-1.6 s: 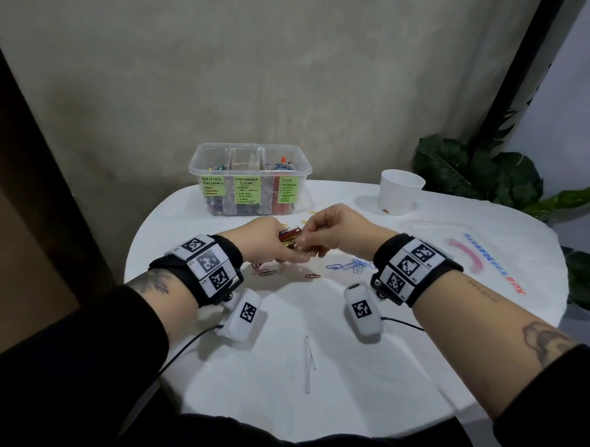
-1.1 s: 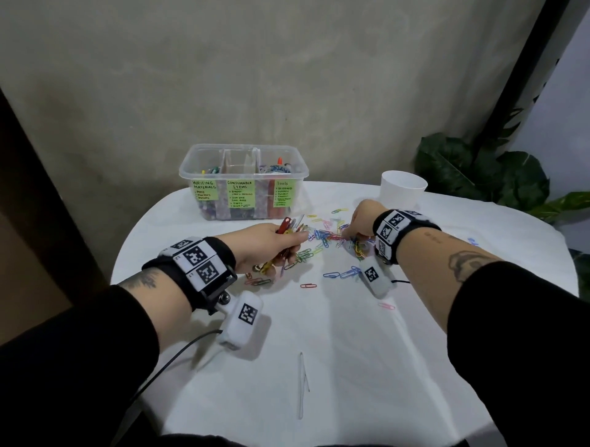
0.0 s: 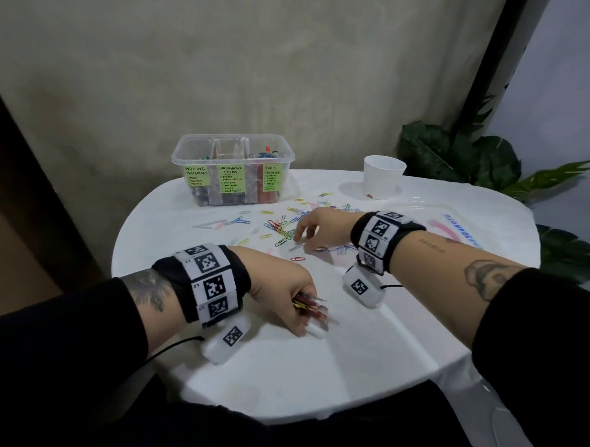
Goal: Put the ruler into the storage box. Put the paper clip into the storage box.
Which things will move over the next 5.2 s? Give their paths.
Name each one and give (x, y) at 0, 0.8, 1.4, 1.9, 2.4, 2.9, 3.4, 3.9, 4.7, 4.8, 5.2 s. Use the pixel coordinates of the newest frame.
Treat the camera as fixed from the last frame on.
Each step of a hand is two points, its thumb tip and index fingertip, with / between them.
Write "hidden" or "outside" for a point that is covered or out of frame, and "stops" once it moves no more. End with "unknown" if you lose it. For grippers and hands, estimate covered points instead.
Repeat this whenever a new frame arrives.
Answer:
bunch of red, yellow and white paper clips: (311, 308) (239, 166) (231, 139) (239, 161) hidden hidden hidden hidden hidden hidden hidden
left hand: (308, 331)/(300, 319) (246, 133)/(267, 146) (239, 126)/(243, 139) (246, 135)/(235, 159) (252, 134)/(238, 164) (257, 126)/(238, 156) (257, 184)/(247, 182) (211, 228)/(197, 224) (231, 208)/(214, 206) (229, 210)/(213, 206) (234, 199)/(228, 203)
right hand: (305, 248)/(299, 243) (250, 159)/(248, 155) (254, 147)/(261, 166) (257, 147)/(261, 165) (258, 147)/(263, 165) (259, 148)/(262, 165) (280, 189)/(277, 188) (270, 251)/(266, 246) (263, 237)/(266, 226) (259, 244)/(261, 227) (272, 239)/(269, 238)

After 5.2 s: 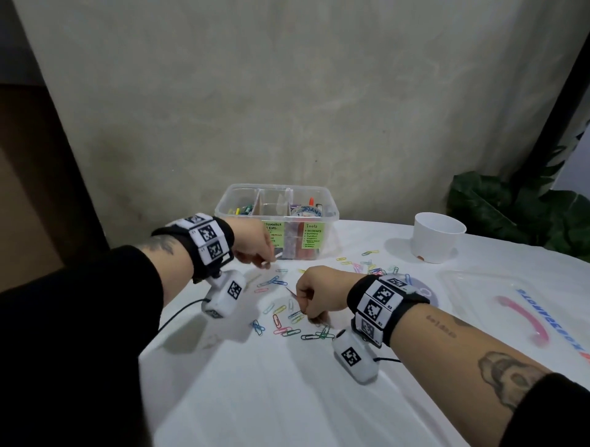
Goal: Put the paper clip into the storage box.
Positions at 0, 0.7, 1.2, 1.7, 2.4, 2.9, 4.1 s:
left hand: (274, 261)/(266, 265) (278, 217)/(281, 219) (290, 199)/(284, 200) (214, 351)/(223, 322) (293, 332)/(289, 319) (305, 281)/(326, 272) (311, 282)/(302, 256)
right hand: (312, 312)/(308, 310) (304, 326)/(295, 314) (315, 301)/(311, 297) (286, 338)/(291, 319) (299, 324)/(295, 315) (306, 273)/(310, 267) (379, 251)/(376, 247)

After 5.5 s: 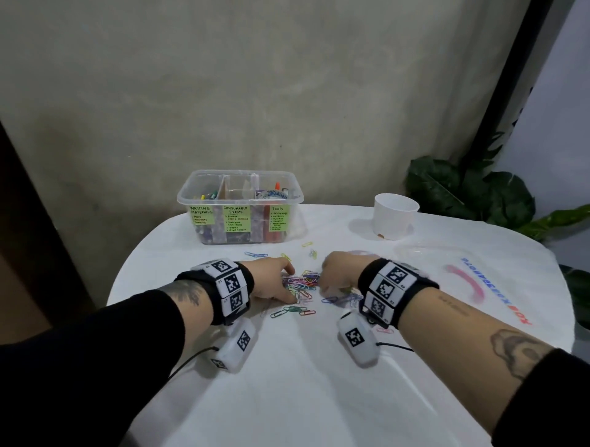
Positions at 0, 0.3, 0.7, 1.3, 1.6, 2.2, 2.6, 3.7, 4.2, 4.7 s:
bunch of multicoloured paper clips: (302, 282) (288, 282) (274, 284) (252, 270) (242, 274) (257, 272) (249, 255) hidden hidden hidden
left hand: (298, 301)/(293, 273) (283, 276)/(281, 274) (269, 249)/(282, 278) (264, 253)/(259, 264) (251, 248)/(253, 268) (265, 242)/(281, 268) (257, 237)/(258, 245) (247, 186)/(242, 189) (252, 167)/(254, 178) (278, 223)/(275, 229)
right hand: (328, 294)/(331, 293) (292, 295)/(299, 279) (291, 278)/(290, 272) (282, 278)/(285, 261) (281, 314)/(276, 296) (256, 272)/(255, 265) (275, 209)/(269, 206) (277, 201)/(270, 203) (277, 201)/(267, 201) (312, 235)/(309, 234)

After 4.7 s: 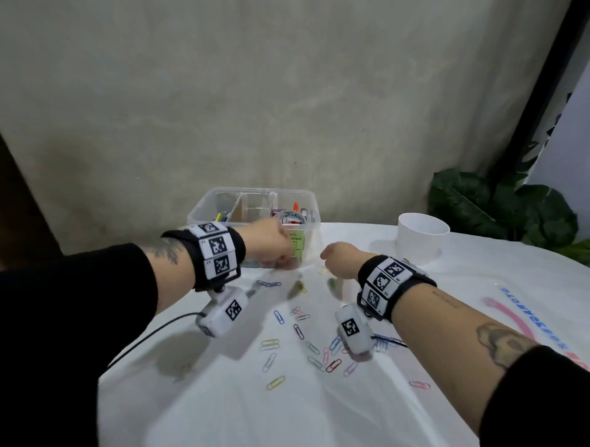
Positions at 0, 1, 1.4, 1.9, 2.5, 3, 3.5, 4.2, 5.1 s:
bunch of mostly blue paper clips: (332, 350) (313, 351) (333, 363) (333, 363) (322, 370) (338, 366) (336, 370) (329, 372) (313, 342)
left hand: (293, 252)/(290, 258) (325, 387)/(291, 322) (312, 298)/(304, 269) (347, 315)/(347, 314) (300, 392)/(290, 354) (340, 398)/(322, 352) (300, 407)/(289, 374) (310, 351)/(317, 352) (296, 286)/(319, 334)
right hand: (331, 263)/(327, 260) (331, 354)/(326, 326) (371, 291)/(369, 295) (358, 333)/(340, 340) (313, 364)/(296, 348) (358, 382)/(375, 351) (353, 328)/(356, 325) (320, 411)/(306, 337) (315, 336)/(312, 333)

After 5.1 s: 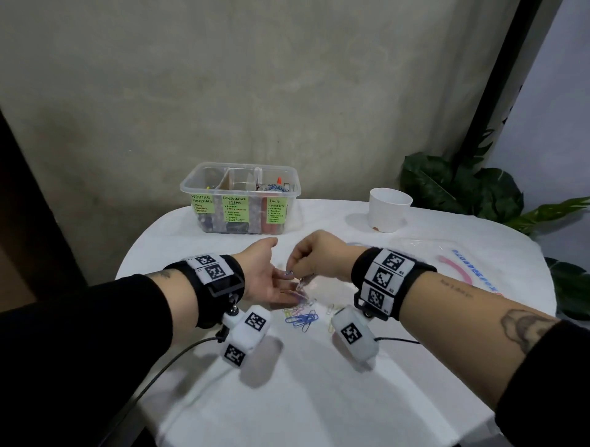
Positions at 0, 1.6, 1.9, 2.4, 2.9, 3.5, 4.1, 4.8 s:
bunch of mostly blue paper clips: (293, 281) (266, 266) (255, 227) (233, 167) hidden hidden hidden hidden
left hand: (280, 241)/(299, 279) (281, 239)/(280, 258) (271, 217)/(263, 218) (231, 162)/(235, 153) (240, 154)/(234, 171) (284, 279)/(294, 250) (300, 339)/(306, 312) (313, 321)/(296, 316)
right hand: (295, 277)/(292, 274) (269, 266)/(268, 255) (274, 203)/(273, 199) (275, 199)/(273, 194) (284, 209)/(273, 194) (325, 265)/(314, 266) (326, 335)/(319, 311) (318, 315)/(326, 313)

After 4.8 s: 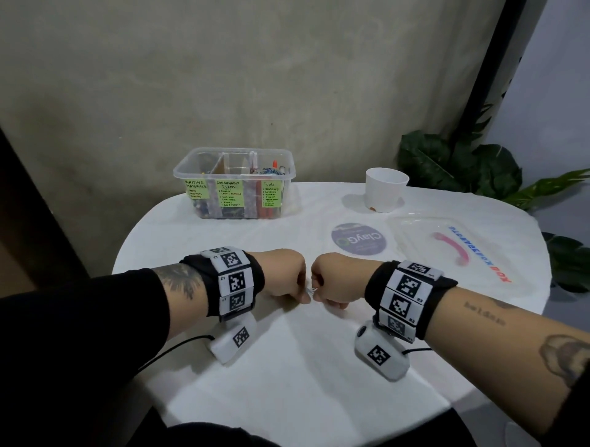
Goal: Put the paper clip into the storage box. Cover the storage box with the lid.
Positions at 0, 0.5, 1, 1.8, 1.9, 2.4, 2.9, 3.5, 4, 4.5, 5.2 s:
clear plastic lid with pink handle: (448, 250) (448, 250) (448, 250) (448, 250) (448, 250) (448, 250) (448, 250) (448, 250) (448, 250) (451, 253) (419, 121)
small bunch of pastel paper clips: (309, 292) (290, 254) (290, 270) (294, 265) (293, 261) hidden hidden hidden hidden hidden hidden
left hand: (311, 299)/(294, 295) (295, 243)/(311, 253) (311, 302)/(303, 284) (302, 265)/(300, 266) (300, 258)/(302, 261) (258, 207)/(251, 214) (230, 142)/(232, 140) (249, 128)/(252, 136) (404, 193)/(394, 192) (434, 235)/(428, 236) (366, 101)/(368, 116)
right hand: (315, 293)/(324, 291) (298, 249)/(306, 244) (323, 299)/(317, 285) (306, 267)/(318, 264) (298, 262)/(312, 255) (277, 206)/(275, 209) (281, 183)/(270, 175) (287, 186)/(271, 170) (434, 209)/(432, 205) (497, 267)/(501, 270) (467, 146)/(468, 142)

